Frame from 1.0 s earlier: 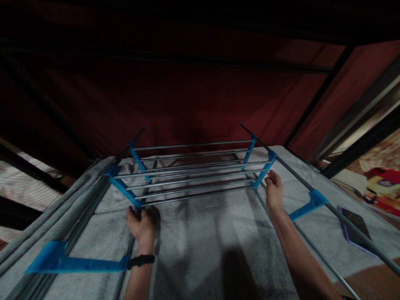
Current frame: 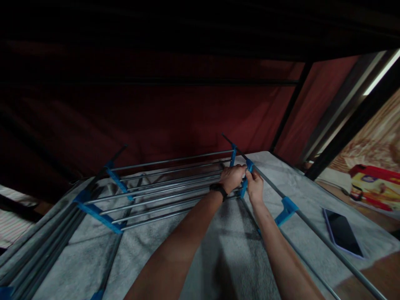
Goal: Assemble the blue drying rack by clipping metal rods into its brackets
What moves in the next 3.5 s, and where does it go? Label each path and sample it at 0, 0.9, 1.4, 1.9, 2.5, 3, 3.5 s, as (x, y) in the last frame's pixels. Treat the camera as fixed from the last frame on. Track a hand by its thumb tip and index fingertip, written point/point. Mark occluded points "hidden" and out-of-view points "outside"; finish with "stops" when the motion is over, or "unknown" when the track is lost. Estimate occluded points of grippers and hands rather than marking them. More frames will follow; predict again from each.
left hand: (243, 172)/(246, 172) (245, 172)/(245, 174) (238, 176)/(234, 175) stops

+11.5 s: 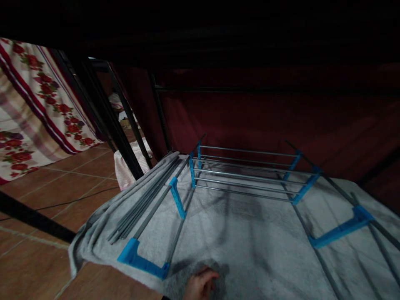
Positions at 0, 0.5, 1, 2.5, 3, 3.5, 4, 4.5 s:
silver metal rod: hidden hidden (221, 211) (239, 231) (241, 232) (243, 242) (247, 247) (252, 242)
left hand: (213, 282)/(220, 283) (219, 277)/(228, 281) (224, 241)/(225, 234) (225, 226)/(220, 223) (217, 221)/(215, 224) (211, 230)/(213, 236) (209, 237)/(211, 245) (206, 222)/(205, 229)

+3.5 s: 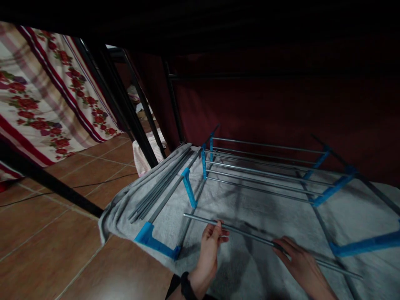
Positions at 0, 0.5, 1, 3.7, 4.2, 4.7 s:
silver metal rod: (253, 237) (257, 243) (263, 238) (256, 214) (253, 212) (250, 212)
left hand: (221, 222)/(223, 227) (219, 228)/(220, 236) (215, 214)/(214, 220) (312, 223)/(313, 217) (356, 253)/(346, 245) (360, 251)/(344, 245)
right hand: (275, 249)/(271, 243) (273, 255)/(267, 246) (273, 250)/(269, 241) (270, 222)/(263, 214) (261, 221)/(256, 214) (320, 261)/(305, 250)

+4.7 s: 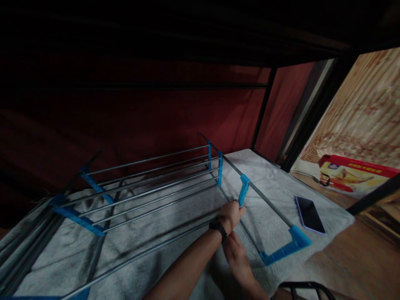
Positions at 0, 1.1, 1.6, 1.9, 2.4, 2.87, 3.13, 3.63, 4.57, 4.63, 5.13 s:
silver metal rod: (172, 240) (179, 240) (179, 241) (181, 245) (179, 250) (178, 249) (179, 248) (179, 246) (184, 245) stops
left hand: (244, 209)/(239, 210) (238, 218)/(237, 209) unknown
right hand: (228, 241)/(220, 238) (236, 229)/(234, 221) (163, 254)/(151, 253) (140, 268)/(127, 271) (123, 279)/(124, 277) (115, 282)/(123, 279) (116, 282)/(123, 281) (116, 280)/(122, 285) (170, 279)/(159, 276) (175, 272)/(167, 267) (184, 285)/(179, 285)

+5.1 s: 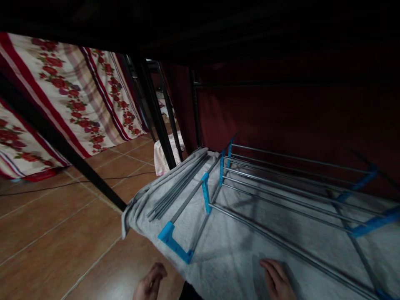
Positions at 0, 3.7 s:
right hand: (267, 273)/(259, 265) (293, 290)/(292, 293)

